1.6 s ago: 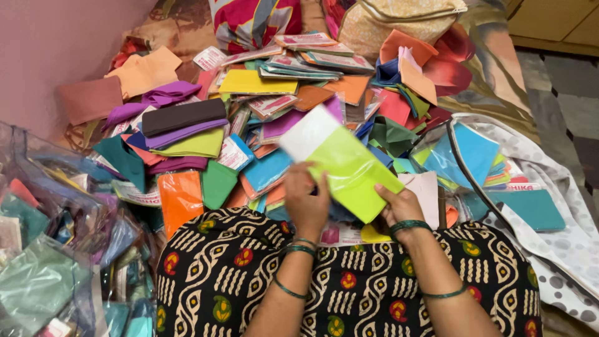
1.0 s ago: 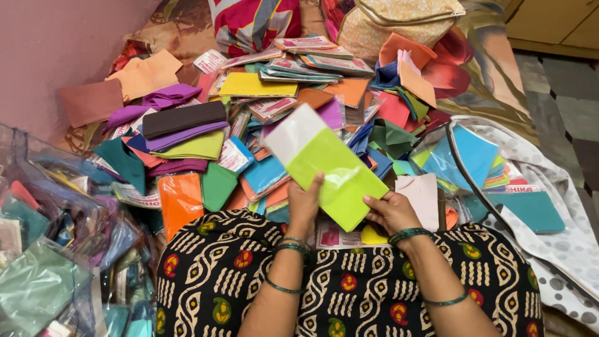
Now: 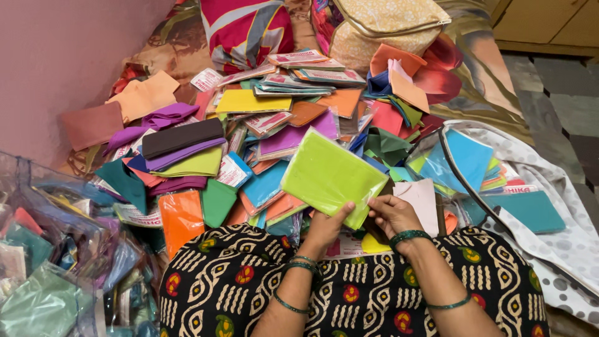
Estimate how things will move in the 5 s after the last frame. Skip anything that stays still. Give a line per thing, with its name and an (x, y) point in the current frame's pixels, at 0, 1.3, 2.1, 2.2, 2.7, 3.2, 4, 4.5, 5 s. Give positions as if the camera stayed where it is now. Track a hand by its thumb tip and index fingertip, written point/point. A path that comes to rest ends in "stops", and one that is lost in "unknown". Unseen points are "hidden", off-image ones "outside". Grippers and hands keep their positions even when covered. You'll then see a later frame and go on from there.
lime green fabric packet with printed label: (334, 178) (348, 183) (337, 191) (337, 191) (335, 194) (327, 195) (334, 190) stops
pale pink folded cloth: (418, 203) (409, 207) (412, 186) (409, 184) (415, 185) (361, 202) (353, 213) stops
left hand: (352, 204)/(350, 202) (311, 193)/(320, 190) (303, 183)/(307, 184) (301, 183)/(306, 184) (300, 183)/(304, 181) (317, 192)/(315, 188) (340, 202)/(335, 194) stops
right hand: (372, 200)/(373, 202) (405, 213)/(429, 192) (424, 181)/(424, 175) (423, 178)/(420, 175) (434, 176)/(436, 175) (363, 206)/(380, 173) (356, 201)/(358, 194) (422, 175)/(423, 176) (556, 202)/(566, 197)

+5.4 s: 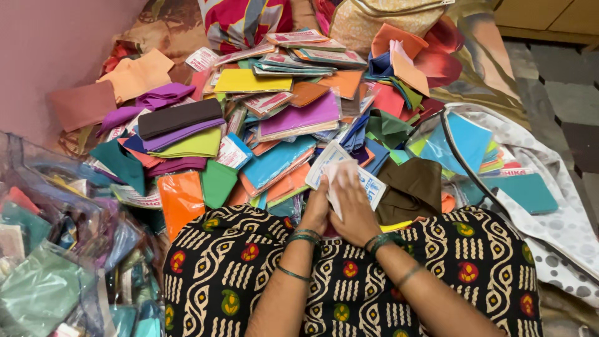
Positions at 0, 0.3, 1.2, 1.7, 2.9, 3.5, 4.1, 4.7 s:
lime green fabric packet with printed label: (343, 175) (358, 178) (353, 189) (358, 190) (353, 191) (350, 196) stops
pale pink folded cloth: (341, 181) (365, 190) hidden hidden (382, 170) stops
left hand: (323, 176)/(335, 175) (357, 185)/(356, 171) (338, 169)/(354, 172) (345, 172)/(357, 175) (332, 161)/(327, 162) (346, 176)/(344, 171) (341, 175)/(338, 172) (341, 178)/(337, 173)
right hand: (332, 213)/(337, 176) (369, 183)/(363, 164) (359, 179)/(363, 162) (362, 180)/(368, 165) (362, 183)/(366, 172) (359, 187)/(362, 172) stops

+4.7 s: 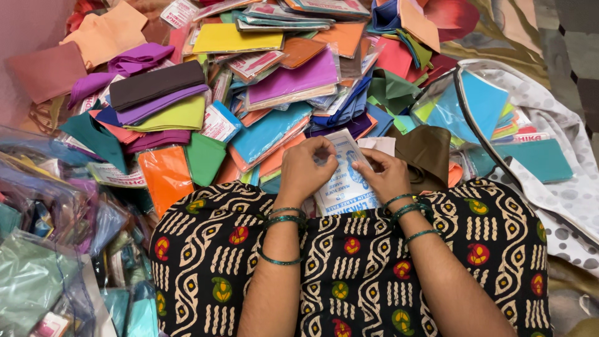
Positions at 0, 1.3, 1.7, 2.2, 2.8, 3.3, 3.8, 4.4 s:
lime green fabric packet with printed label: (343, 178) (348, 153) (328, 139) (327, 134) (300, 132) (303, 149) (331, 174) (319, 164)
pale pink folded cloth: (378, 147) (378, 147) (376, 163) (320, 158) (345, 150) (302, 174) (361, 131) (376, 123)
left hand: (334, 158)/(331, 152) (340, 154)/(342, 150) (324, 145)/(325, 140) (308, 137)/(332, 135) (284, 131)/(305, 122) (311, 141)/(320, 133) (337, 155)/(363, 154) (315, 148)/(352, 151)
right hand: (354, 166)/(358, 150) (388, 144)/(382, 136) (373, 196)/(380, 156) (344, 190)/(319, 166) (370, 175)/(348, 151) (327, 208)/(290, 191) (374, 165)/(349, 138) (385, 160)/(366, 136)

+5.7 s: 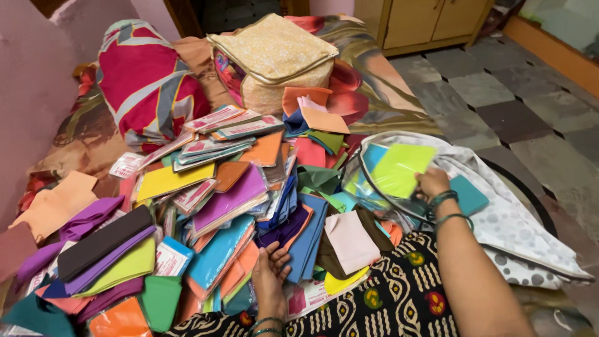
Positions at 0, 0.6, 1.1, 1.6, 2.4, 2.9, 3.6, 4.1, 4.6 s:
lime green fabric packet with printed label: (401, 169) (398, 170) (381, 173) (376, 173) (369, 182) stops
sky blue folded fabric: (221, 251) (221, 251) (221, 251) (221, 251) (239, 250) (324, 225) (294, 233) (292, 238) (285, 242)
clear plastic sleeve: (221, 251) (221, 251) (221, 251) (221, 251) (236, 254) (320, 230) (286, 242) (282, 250) (271, 257)
left hand: (261, 249)/(278, 246) (264, 248)/(282, 245) (260, 249)/(278, 245) (259, 247)/(261, 245) (269, 260)/(263, 264) (264, 252)/(251, 240) (253, 252)/(251, 249) (237, 255)/(237, 246) (227, 260)/(226, 251)
right hand: (417, 173)/(416, 173) (406, 179)/(417, 166) (382, 187)/(396, 177) (390, 174)/(421, 158) (318, 236)/(318, 232) (330, 223)/(335, 212) (332, 222)/(324, 220) (325, 230)/(323, 236) (326, 238)/(323, 230)

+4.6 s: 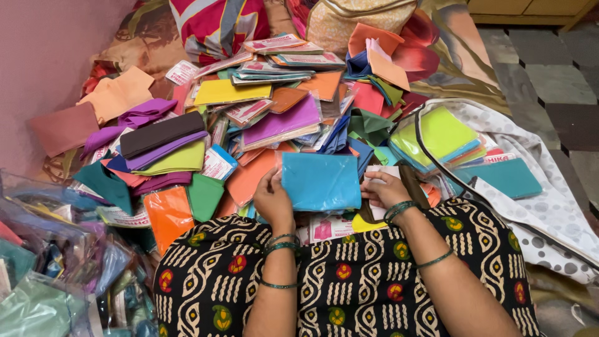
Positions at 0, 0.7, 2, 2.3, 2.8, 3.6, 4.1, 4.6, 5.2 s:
sky blue folded fabric: (321, 182) (340, 183) (336, 183) (335, 182) (319, 181) (313, 186) stops
clear plastic sleeve: (319, 182) (301, 182) (278, 198) (290, 215) stops
left hand: (275, 177)/(274, 169) (269, 174)/(260, 161) (324, 185)/(325, 184) (343, 189)/(334, 190) (258, 166)/(262, 170) (335, 219)/(333, 175) stops
right hand: (367, 183)/(365, 177) (366, 180)/(371, 171) (376, 161)/(368, 160) (354, 176)/(346, 182) (374, 173)/(374, 165) (357, 195)/(349, 182) (358, 200)/(349, 185) (358, 201)/(354, 204) (349, 192)/(359, 188)

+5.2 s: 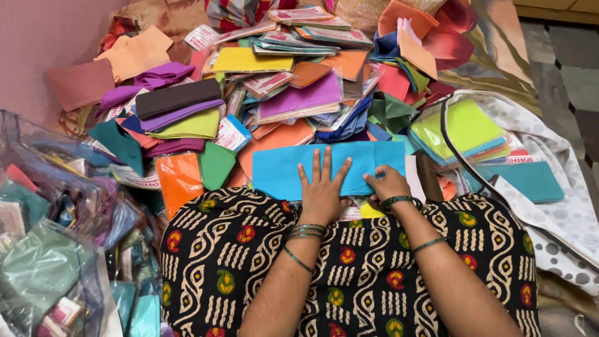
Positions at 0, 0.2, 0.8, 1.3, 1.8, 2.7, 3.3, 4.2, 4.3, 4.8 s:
left hand: (349, 205)/(350, 157) (347, 204)/(349, 158) (358, 190)/(362, 174) (353, 182)/(344, 181) (359, 174)/(342, 179) (309, 168)/(304, 172) (304, 168)/(303, 178) (361, 190)/(356, 181) (359, 192)/(355, 183) (302, 157)/(291, 152)
right hand: (364, 177)/(374, 175) (365, 179)/(368, 180) (369, 166)/(365, 169) (379, 154)/(366, 159) (371, 158)/(356, 167) (380, 158)/(371, 159) (385, 166)/(376, 162) (361, 171)/(364, 164) (362, 176)/(363, 166) (362, 183)/(365, 163)

